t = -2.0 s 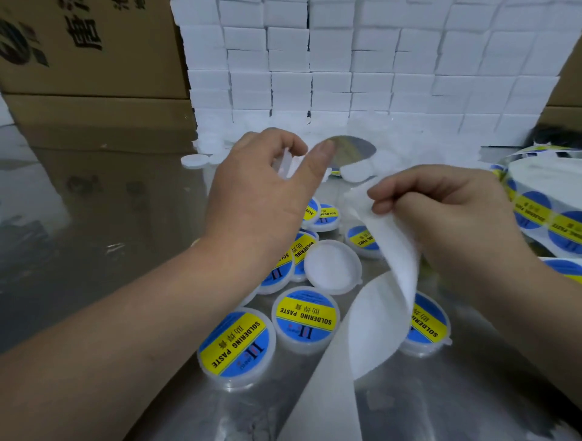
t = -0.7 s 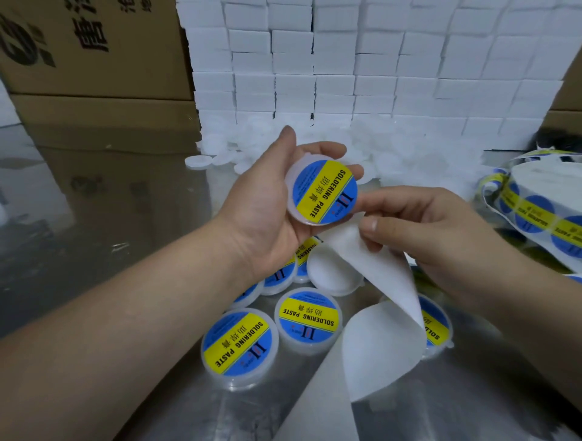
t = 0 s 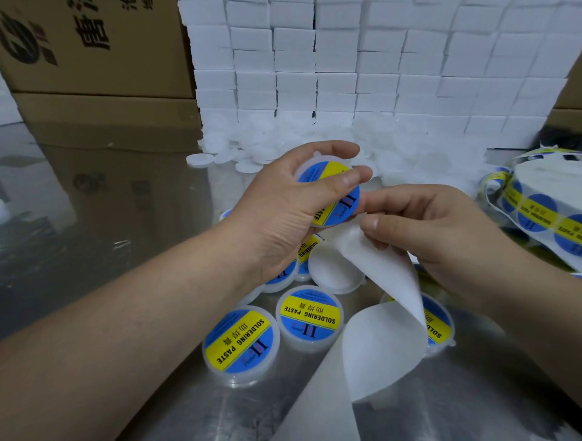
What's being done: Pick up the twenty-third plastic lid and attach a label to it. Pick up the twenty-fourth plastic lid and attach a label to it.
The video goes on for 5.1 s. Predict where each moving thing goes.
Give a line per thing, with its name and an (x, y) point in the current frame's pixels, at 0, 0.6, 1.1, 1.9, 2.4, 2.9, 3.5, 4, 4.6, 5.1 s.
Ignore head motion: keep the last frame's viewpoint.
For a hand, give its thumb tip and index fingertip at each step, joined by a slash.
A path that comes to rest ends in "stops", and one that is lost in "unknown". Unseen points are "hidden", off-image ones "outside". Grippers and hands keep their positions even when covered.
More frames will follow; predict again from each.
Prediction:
round white plastic lid: (326, 189) (282, 137) (352, 203) hidden hidden hidden hidden hidden hidden (321, 218)
white label backing strip: (391, 286) (388, 274) (389, 290) (343, 260) (336, 225) (388, 258) (384, 261) (365, 272) (364, 293) (340, 280)
round blue and yellow label: (329, 192) (284, 139) (353, 202) hidden hidden hidden hidden hidden hidden hidden
left hand: (383, 182)/(373, 156) (308, 116)/(314, 89) (364, 160)/(367, 184) (351, 169)/(350, 209) (343, 148)/(358, 157) (398, 252)/(374, 259) (402, 219)/(393, 238) (380, 189)/(393, 216) (352, 167)/(363, 199) (361, 172)/(368, 188)
right hand: (358, 226)/(327, 210) (352, 206)/(341, 220) (358, 210)/(365, 244) (376, 210)/(361, 165) (418, 147)/(378, 196) (451, 129)/(445, 135) (428, 162)/(415, 166) (391, 173)/(395, 190) (356, 212)/(353, 220) (362, 206)/(354, 192)

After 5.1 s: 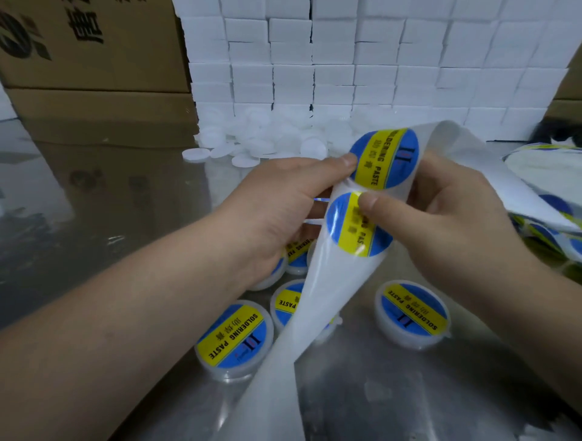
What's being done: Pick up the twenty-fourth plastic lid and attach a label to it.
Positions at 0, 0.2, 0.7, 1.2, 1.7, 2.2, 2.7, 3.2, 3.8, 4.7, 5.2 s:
round white plastic lid: (316, 210) (308, 214) (284, 225) stops
round white plastic lid: hidden hidden hidden hidden hidden hidden (315, 166) (320, 198) (260, 157) (290, 158) (303, 158)
white label backing strip: (335, 273) (346, 245) (352, 234) (376, 232) (375, 235) (373, 241) (366, 248) (371, 270) (389, 244) (400, 259) (385, 267)
round blue and yellow label: hidden hidden (395, 147) (394, 148) (386, 151) (380, 158) (369, 161) (351, 194) (328, 143) (381, 147) (337, 172)
left hand: (356, 163)/(364, 180) (378, 192)/(375, 213) (328, 142)/(333, 162) (288, 170)/(293, 147) (284, 166)/(272, 167) (296, 114)/(288, 123) (345, 134)/(349, 159) (363, 211)/(351, 185) (312, 125)/(287, 163) (277, 127)/(282, 150) (292, 162)/(309, 139)
right hand: (356, 197)/(348, 183) (387, 166)/(385, 146) (372, 184)/(366, 168) (388, 178)/(372, 154) (378, 179)/(367, 154) (368, 184)/(362, 155) (364, 184)/(354, 181) (357, 206)/(332, 208) (400, 174)/(403, 100) (399, 148)/(388, 160) (353, 188)/(350, 190)

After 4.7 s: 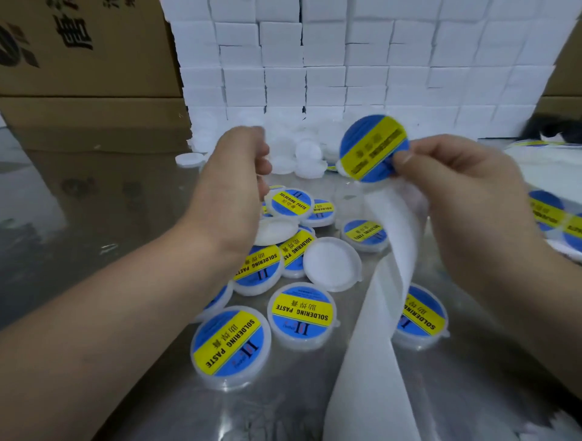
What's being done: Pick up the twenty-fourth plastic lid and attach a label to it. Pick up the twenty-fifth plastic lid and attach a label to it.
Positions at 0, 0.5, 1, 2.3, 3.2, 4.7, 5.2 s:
round white plastic lid: (283, 161) (296, 161) (314, 173) (323, 165) (304, 203) hidden (318, 237)
white label backing strip: (396, 259) (381, 268) (378, 268) (386, 266) (373, 258) hidden (281, 254)
round blue and yellow label: (374, 148) (331, 174) (322, 174) (325, 170) (305, 201) hidden (316, 236)
left hand: (268, 130)/(275, 153) (285, 164)/(302, 141) (293, 153)/(312, 131) (317, 154)/(333, 114) (292, 155)/(308, 168) unknown
right hand: (391, 149)/(380, 161) (347, 189)/(343, 192) (346, 206)/(327, 189) (359, 161)/(363, 221) (375, 167)/(348, 193) unknown

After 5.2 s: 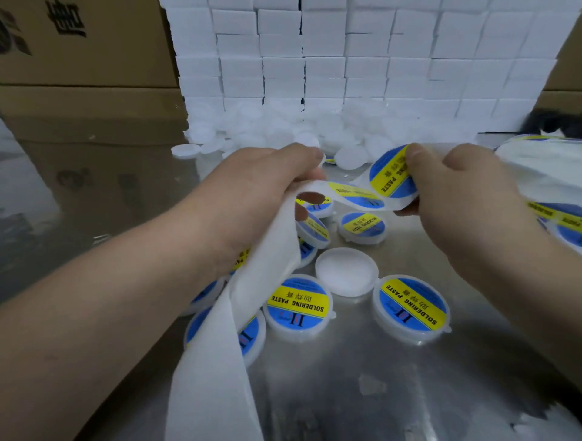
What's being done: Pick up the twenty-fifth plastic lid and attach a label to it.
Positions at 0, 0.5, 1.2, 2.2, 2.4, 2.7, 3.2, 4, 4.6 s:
round white plastic lid: hidden hidden hidden hidden hidden hidden hidden (308, 187) (260, 153)
white label backing strip: (277, 246) (291, 241) (310, 251) (400, 226) (396, 221) (393, 221) (367, 238) (360, 250) (390, 249)
round blue and yellow label: hidden hidden hidden (402, 135) (396, 135) (394, 136) (364, 155) (341, 180) (324, 139)
left hand: (323, 159)/(337, 188) (331, 167)/(337, 196) (361, 184)/(330, 212) (293, 150)/(296, 140) (314, 161)/(307, 152) (314, 144)/(308, 148) (338, 107)/(343, 127) (361, 191)/(347, 179) (299, 125)/(293, 152)
right hand: (413, 139)/(419, 185) (311, 218)/(359, 268) (405, 125)/(372, 132) (403, 156)/(391, 158) (399, 165)/(390, 159) (396, 163)/(388, 140) (363, 187)/(360, 180) (338, 199)/(327, 197) (384, 191)/(349, 179)

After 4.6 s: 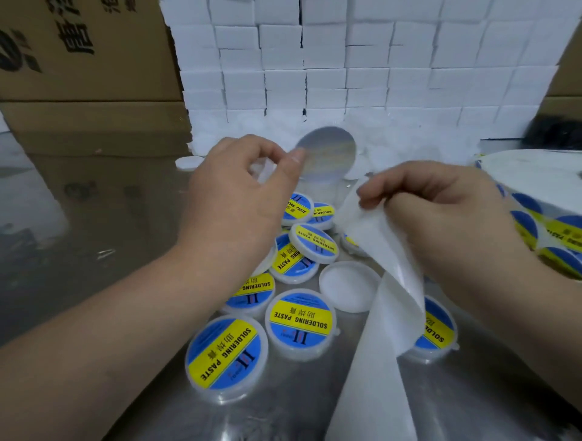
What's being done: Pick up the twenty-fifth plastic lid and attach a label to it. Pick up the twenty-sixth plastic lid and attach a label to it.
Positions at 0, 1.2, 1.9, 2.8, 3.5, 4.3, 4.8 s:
round white plastic lid: (261, 169) (291, 185) (304, 189) (307, 189) (305, 189) (337, 210) (287, 199)
white label backing strip: (393, 264) (394, 278) (400, 289) (399, 288) (399, 290) (394, 298) (384, 266)
round blue and yellow label: (325, 155) (323, 187) (309, 191) (311, 193) (309, 193) (339, 211) (289, 199)
left hand: (300, 141)/(294, 168) (288, 142)/(316, 134) (303, 154)/(336, 146) (352, 189)/(341, 146) (328, 183)/(338, 148) (338, 166)/(356, 185) (279, 161)/(260, 198)
right hand: (386, 205)/(350, 194) (348, 204)/(340, 209) (330, 220)/(312, 209) (336, 220)/(310, 201) (331, 227)/(309, 202) (348, 182)/(355, 227) (367, 193)/(356, 179)

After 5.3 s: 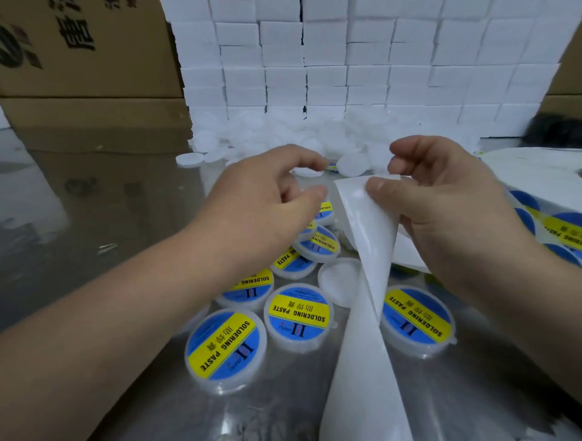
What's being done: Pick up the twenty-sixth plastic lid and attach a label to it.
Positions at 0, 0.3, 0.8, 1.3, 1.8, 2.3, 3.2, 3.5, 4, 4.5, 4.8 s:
round white plastic lid: hidden hidden hidden hidden hidden (324, 81) (354, 203) (282, 164) (304, 174) (310, 197) (243, 148)
white label backing strip: (373, 250) (353, 242) (355, 239) (399, 233) (404, 230) (395, 249) (384, 274) (377, 253) (379, 258) (377, 265) (387, 241)
round blue and yellow label: hidden hidden hidden hidden hidden (391, 149) (356, 160) (357, 162) (345, 172) (343, 186) (288, 132)
left hand: (324, 180)/(337, 170) (344, 167)/(364, 170) (300, 135)/(361, 153) (277, 137)/(289, 132) (311, 165)/(301, 162) (304, 93)/(312, 105) (370, 179)/(365, 160) (280, 156)/(279, 156) (318, 181)/(315, 162) (351, 195)/(340, 180) (270, 115)/(269, 148)
right hand: (359, 177)/(383, 146) (359, 198)/(375, 143) (367, 162)/(342, 177) (397, 163)/(390, 141) (390, 192)/(379, 157) (367, 198)/(363, 168) (349, 197)/(336, 189) (354, 188)/(348, 187) (350, 202)/(330, 190) (347, 198)/(333, 195) (376, 180)/(400, 109)

